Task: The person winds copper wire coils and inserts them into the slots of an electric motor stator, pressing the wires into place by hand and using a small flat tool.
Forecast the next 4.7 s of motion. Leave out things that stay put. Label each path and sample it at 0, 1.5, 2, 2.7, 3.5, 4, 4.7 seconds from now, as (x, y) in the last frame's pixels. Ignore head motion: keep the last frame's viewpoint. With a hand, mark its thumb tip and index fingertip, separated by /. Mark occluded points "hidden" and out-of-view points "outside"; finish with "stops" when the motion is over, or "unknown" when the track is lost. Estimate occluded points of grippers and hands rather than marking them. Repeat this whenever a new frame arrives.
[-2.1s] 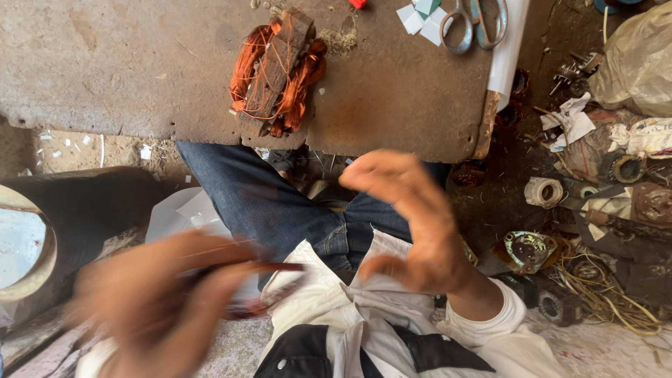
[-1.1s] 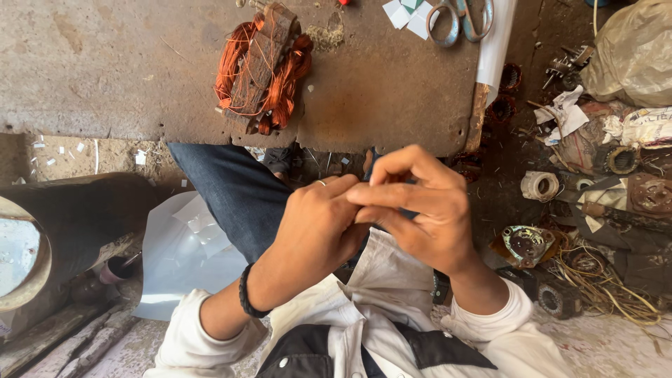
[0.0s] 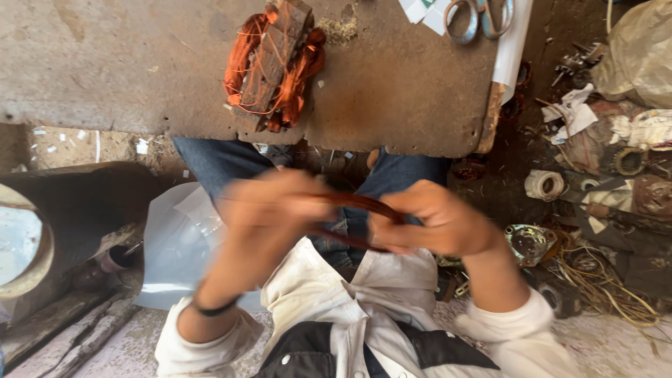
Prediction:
motor stator with copper windings: (275, 65) (275, 65) (288, 93) (294, 90) (293, 94) (301, 90) (291, 93)
oval copper wire coil: (352, 218) (514, 168) (503, 149) (436, 104) (403, 94) (370, 79) (347, 85)
left hand: (330, 197)/(331, 196) (219, 117)/(130, 58) (278, 168)/(192, 81) (231, 112)/(237, 110) (252, 109)/(259, 102) (247, 62)/(257, 61) (261, 103)/(266, 71)
right hand: (400, 236)/(385, 233) (471, 182)/(523, 151) (458, 164)/(501, 138) (391, 136)/(439, 93) (328, 154)/(340, 127) (350, 100)/(365, 101) (335, 96)/(343, 93)

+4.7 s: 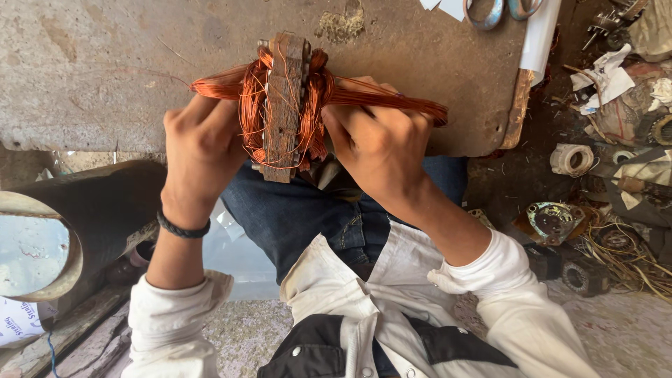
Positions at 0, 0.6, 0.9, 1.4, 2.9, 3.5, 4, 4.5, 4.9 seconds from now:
motor stator with copper windings: (285, 107) (285, 111) (287, 111) (285, 110) (276, 111) (272, 111) (274, 111) (272, 110) (270, 98)
small white insulation paper piece: hidden hidden hidden hidden (450, 98) (435, 86) (450, 129) (465, 148) (463, 158)
small white insulation paper piece: hidden hidden hidden hidden (452, 12) (432, 30) (434, 25) stops
left hand: (256, 120)/(255, 90) (260, 110)/(255, 104) (247, 102)/(250, 104) (255, 92)/(256, 95) (304, 171)/(277, 122) (306, 170)/(276, 118) (308, 181)/(274, 118) (325, 170)/(287, 106) (309, 174)/(281, 117)
right hand: (328, 109)/(335, 106) (328, 114)/(331, 109) (334, 108)/(339, 101) (329, 106)/(332, 101) (445, 152)/(450, 117) (436, 94)/(421, 55) (430, 165)/(451, 129) (464, 158)/(454, 154) (470, 148)/(469, 144)

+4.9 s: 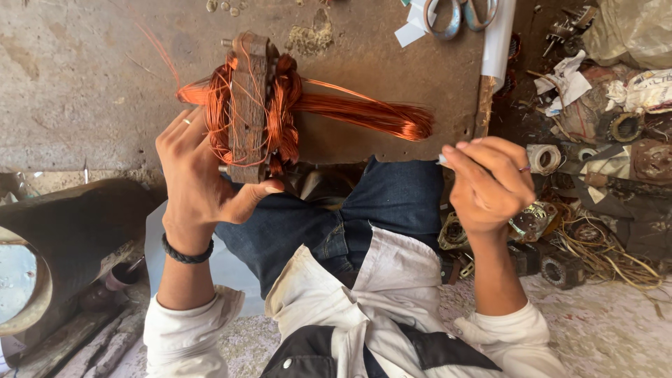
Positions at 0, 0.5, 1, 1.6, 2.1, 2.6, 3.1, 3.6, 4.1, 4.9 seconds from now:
oval copper wire coil: (328, 106) (328, 106) (328, 106) (328, 106) (328, 106) (328, 106) (316, 82) (319, 78) (325, 93) (321, 99)
small white insulation paper piece: (443, 160) (314, 149) hidden hidden hidden hidden hidden hidden hidden hidden
left hand: (294, 182)/(262, 127) (290, 183)/(258, 131) (287, 184)/(254, 129) (291, 186)/(256, 127) (290, 186)/(254, 124) (291, 184)/(256, 123) (277, 183)/(211, 87) (280, 191)/(209, 86) (296, 172)/(244, 79) (289, 183)/(200, 112)
right hand: (450, 149)/(448, 146) (325, 153)/(328, 142) (304, 117)/(298, 104) (296, 115)/(303, 118) (302, 117)/(302, 116) (304, 120)/(304, 113) (299, 95)/(304, 88) (296, 98)/(306, 96) (301, 119)/(285, 104) (331, 122)/(309, 108)

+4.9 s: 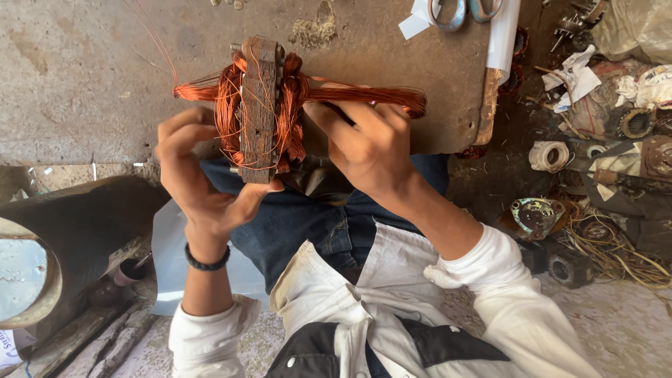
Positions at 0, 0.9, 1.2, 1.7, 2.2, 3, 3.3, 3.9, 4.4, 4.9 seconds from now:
motor stator with copper windings: (259, 109) (327, 96) (328, 99) (328, 99) (325, 98) (315, 101) (322, 100) (321, 103) stops
oval copper wire coil: (328, 93) (369, 121) (378, 125) (376, 129) (374, 133) (365, 155) (365, 157) (355, 153) (359, 165) (359, 169)
left hand: (293, 178)/(206, 106) (330, 97)/(270, 7) (270, 72)/(265, 35) (278, 84)/(269, 80) (275, 96)/(267, 83) (272, 118)/(259, 106) (275, 111)/(270, 96) (273, 123)/(291, 102) (275, 127)/(309, 100) (291, 124)/(319, 93)
right hand: (337, 118)/(315, 104) (370, 111)/(382, 101) (378, 99)/(397, 97) (366, 111)/(387, 97) (378, 106)/(386, 100) (354, 127)/(361, 116) (358, 123)/(359, 124) (357, 129)/(359, 131) (357, 129)/(358, 131) (348, 128)/(348, 121)

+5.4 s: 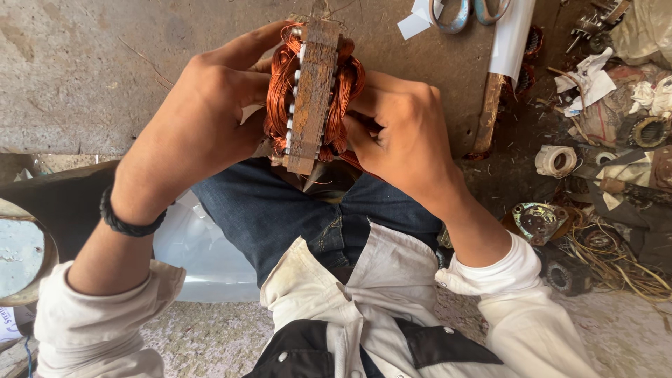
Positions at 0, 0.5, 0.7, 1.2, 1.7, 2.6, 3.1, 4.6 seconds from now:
motor stator with copper windings: (314, 94) (313, 89) (313, 92) (306, 87) (313, 82) (298, 104) (299, 101) (298, 107)
oval copper wire coil: (351, 158) (369, 154) stops
small white insulation paper piece: (413, 25) (413, 25) (408, 29) (437, 131) (437, 150) hidden hidden hidden
left hand: (281, 117)/(305, 82) (234, 113)/(270, 122) (288, 167)/(286, 131) (286, 154)/(282, 100) (318, 108)/(274, 112) (305, 155)/(289, 103) (307, 157)/(290, 101) (302, 164)/(282, 94)
right hand: (341, 115)/(341, 109) (375, 119)/(363, 126) (428, 58)/(424, 27) (441, 145)/(438, 132) (445, 156)/(445, 144) (341, 125)/(339, 118) (334, 129)/(337, 120) (334, 99)/(357, 82)

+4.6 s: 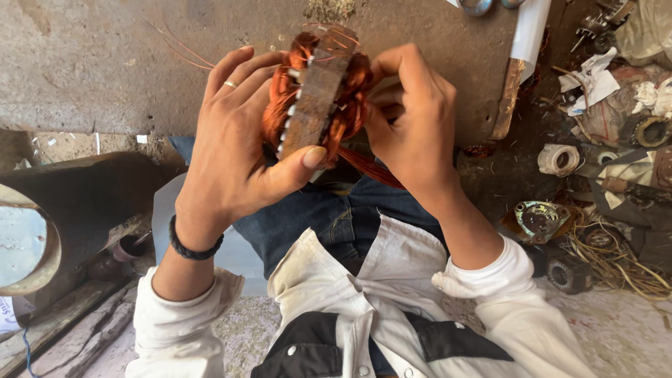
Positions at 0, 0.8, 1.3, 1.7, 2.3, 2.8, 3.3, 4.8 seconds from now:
motor stator with copper windings: (318, 97) (320, 87) (364, 73) (300, 79) (275, 86) (300, 78) (291, 89) (330, 79)
oval copper wire coil: (365, 166) (365, 166) (372, 175) (366, 161) (368, 150) (410, 126) (411, 126) (433, 120)
left hand: (322, 156)/(302, 83) (325, 139)/(260, 52) (385, 93)/(332, 14) (310, 59)/(277, 15) (275, 48)/outside (297, 102)/outside (278, 52)/outside (258, 125)/(215, 58)
right hand: (352, 90)/(378, 73) (357, 116)/(387, 83) (361, 130)/(357, 127) (404, 160)/(377, 111) (444, 163)/(439, 189) (501, 161)/(473, 174) (513, 159)/(482, 180) (526, 164)/(491, 175)

